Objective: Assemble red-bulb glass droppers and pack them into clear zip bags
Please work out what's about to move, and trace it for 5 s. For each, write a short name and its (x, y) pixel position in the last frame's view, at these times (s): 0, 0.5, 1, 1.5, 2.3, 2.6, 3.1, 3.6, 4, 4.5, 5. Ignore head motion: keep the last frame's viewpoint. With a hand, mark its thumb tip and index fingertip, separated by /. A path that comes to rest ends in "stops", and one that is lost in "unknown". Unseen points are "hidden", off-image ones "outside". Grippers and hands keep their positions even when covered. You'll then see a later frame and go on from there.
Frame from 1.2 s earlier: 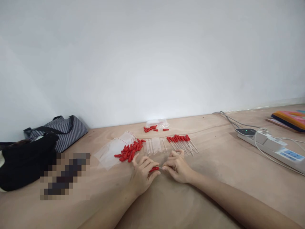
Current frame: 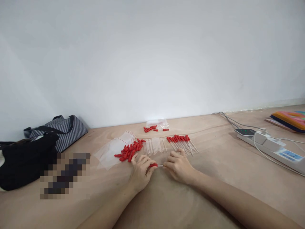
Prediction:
red rubber bulb: (153, 165) (168, 139) stops
glass dropper tube: (163, 166) (173, 146) hidden hidden (173, 147) stops
red rubber bulb: hidden hidden hidden hidden hidden (147, 166) (149, 167) (154, 163) (155, 166) (156, 168) (155, 166)
glass dropper tube: hidden hidden hidden hidden (166, 162) (166, 161) (166, 161) (163, 164) (163, 166) (163, 168) (164, 165)
left hand: (155, 165)/(156, 165) (139, 156)/(138, 150) (138, 146)/(136, 146) (138, 145)/(137, 147) (152, 169)/(155, 169) (150, 162)/(147, 166) (151, 168)/(152, 169) (156, 165)/(155, 166) (156, 166)/(157, 168) (158, 168)/(158, 171) (158, 168)/(159, 166)
right hand: (166, 166)/(167, 170) (176, 142)/(177, 147) (169, 143)/(170, 145) (167, 144)/(166, 145) (173, 163)/(174, 163) (166, 165)/(169, 161) (169, 159)/(169, 161) (166, 164)/(163, 165) (166, 167)/(162, 169) (167, 168)/(163, 170) (165, 166)/(163, 170)

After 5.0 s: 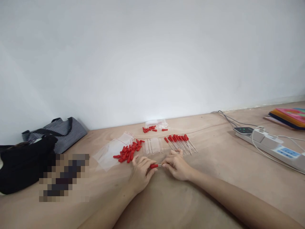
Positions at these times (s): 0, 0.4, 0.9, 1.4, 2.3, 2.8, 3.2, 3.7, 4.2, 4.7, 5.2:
red rubber bulb: (154, 166) (154, 169) (152, 166) (166, 140) (167, 138) hidden hidden hidden hidden hidden hidden
glass dropper tube: (163, 165) (163, 168) (162, 165) (171, 146) hidden hidden hidden hidden hidden hidden hidden
red rubber bulb: hidden hidden hidden hidden hidden (127, 151) (150, 167) (152, 166) (153, 165) stops
glass dropper tube: hidden hidden hidden hidden hidden (161, 143) (165, 163) (165, 166) (165, 161) (162, 162) (161, 165)
left hand: (157, 169)/(158, 166) (157, 169)/(158, 170) (156, 167)/(156, 168) (138, 155)/(137, 150) (135, 153)/(131, 154) (134, 152)/(134, 151) (153, 168)/(153, 168) (152, 166)/(154, 166) (152, 165)/(155, 166) stops
right hand: (164, 166)/(162, 170) (163, 167)/(163, 171) (163, 167)/(161, 168) (172, 146)/(173, 150) (164, 145)/(167, 147) (162, 143)/(164, 144) (170, 163)/(173, 166) (167, 167)/(166, 164) (169, 161)/(169, 164) (166, 164)/(163, 166) (165, 166)/(163, 169)

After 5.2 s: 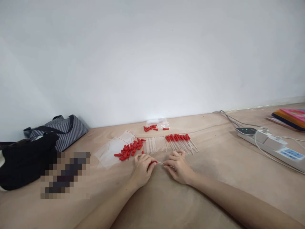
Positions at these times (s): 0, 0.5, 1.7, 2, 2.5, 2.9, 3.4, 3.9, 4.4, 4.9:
red rubber bulb: (154, 162) (156, 164) (154, 165) (154, 164) (182, 136) hidden hidden hidden hidden hidden
red rubber bulb: (143, 153) (143, 153) (143, 153) (143, 153) (143, 153) (143, 154) (150, 161) stops
glass dropper tube: hidden hidden hidden hidden hidden hidden hidden (166, 139) (168, 162) (166, 160)
left hand: (155, 162)/(156, 164) (156, 164)/(157, 167) (156, 166)/(156, 167) (155, 164)/(156, 167) (141, 155)/(138, 150) (146, 156)/(141, 155) (148, 162)/(148, 162) (153, 164)/(153, 166) stops
right hand: (166, 165)/(164, 168) (168, 163)/(165, 167) (165, 164)/(163, 167) (164, 164)/(163, 167) (179, 141)/(178, 143) (175, 140)/(177, 143) (168, 141)/(168, 142) (169, 141)/(171, 143) (177, 161)/(178, 162) (169, 159)/(169, 160)

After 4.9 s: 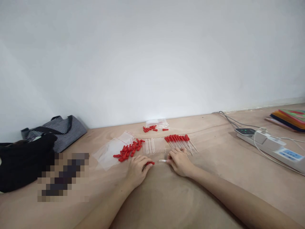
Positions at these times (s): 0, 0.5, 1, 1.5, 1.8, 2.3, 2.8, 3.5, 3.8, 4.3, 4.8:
red rubber bulb: (151, 163) (152, 162) (153, 164) (154, 167) (154, 168) (153, 167) (153, 160) (186, 137) stops
glass dropper tube: (165, 161) (161, 161) (161, 164) (162, 166) (162, 167) (162, 166) (163, 161) (190, 145) (191, 145) stops
red rubber bulb: hidden hidden hidden hidden hidden hidden hidden hidden hidden (127, 149) (148, 159)
left hand: (151, 164)/(153, 164) (153, 163)/(154, 164) (154, 164)/(155, 166) (156, 167)/(157, 169) (156, 168)/(157, 170) (156, 168)/(157, 169) (153, 165)/(152, 157) (135, 156)/(133, 150) (135, 156)/(133, 149) (135, 151)/(132, 152) (146, 161)/(146, 159)
right hand: (168, 160)/(169, 161) (165, 162)/(163, 164) (164, 165)/(163, 167) (166, 165)/(163, 167) (164, 166)/(162, 169) (163, 165)/(161, 170) (166, 162)/(166, 164) (183, 142)/(184, 145) (174, 145)/(175, 147) (166, 144)/(168, 145) (165, 146)/(166, 148)

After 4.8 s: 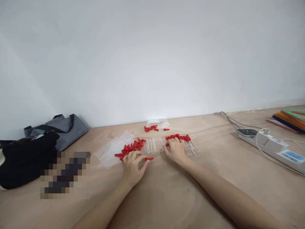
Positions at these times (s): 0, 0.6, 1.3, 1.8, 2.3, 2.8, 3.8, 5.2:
red rubber bulb: (149, 158) (155, 164) (154, 162) (154, 163) (157, 165) (157, 167) (165, 138) (165, 138)
glass dropper tube: (164, 144) (165, 163) (164, 161) (162, 163) (163, 165) (164, 167) (170, 145) hidden
left hand: (147, 160)/(147, 159) (156, 164)/(157, 160) (156, 162)/(157, 163) (156, 162)/(157, 165) (157, 166)/(159, 169) (158, 168)/(159, 171) (137, 152)/(136, 149) (148, 161)/(148, 162)
right hand: (166, 146)/(167, 148) (169, 164)/(168, 163) (167, 161)/(167, 164) (165, 165)/(163, 167) (168, 165)/(165, 168) (165, 167)/(164, 172) (173, 149)/(173, 154) (167, 145)/(169, 148)

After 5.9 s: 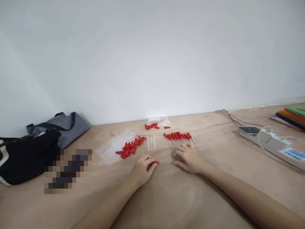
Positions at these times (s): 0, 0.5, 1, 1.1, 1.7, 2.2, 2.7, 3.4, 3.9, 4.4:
red rubber bulb: (154, 163) (152, 158) (153, 158) (153, 159) (154, 162) (154, 165) (153, 162) (164, 136) hidden hidden
glass dropper tube: (167, 162) (163, 156) (161, 158) (161, 159) (162, 162) (162, 164) (162, 161) hidden hidden hidden
red rubber bulb: hidden hidden hidden hidden hidden hidden hidden (133, 150) (134, 150) (147, 158)
left hand: (156, 163)/(157, 163) (154, 159)/(155, 160) (154, 159)/(155, 160) (154, 159)/(155, 161) (156, 163)/(156, 165) (156, 165)/(157, 168) (156, 162)/(156, 164) (135, 151)/(135, 148) (136, 150)/(136, 151) (147, 158)/(147, 158)
right hand: (173, 162)/(176, 160) (167, 155)/(168, 157) (165, 159)/(165, 162) (165, 160)/(165, 163) (165, 161)/(165, 164) (164, 163)/(164, 169) (163, 162)/(163, 166) (167, 142)/(167, 142) (163, 142)/(164, 140) (166, 144)/(167, 147)

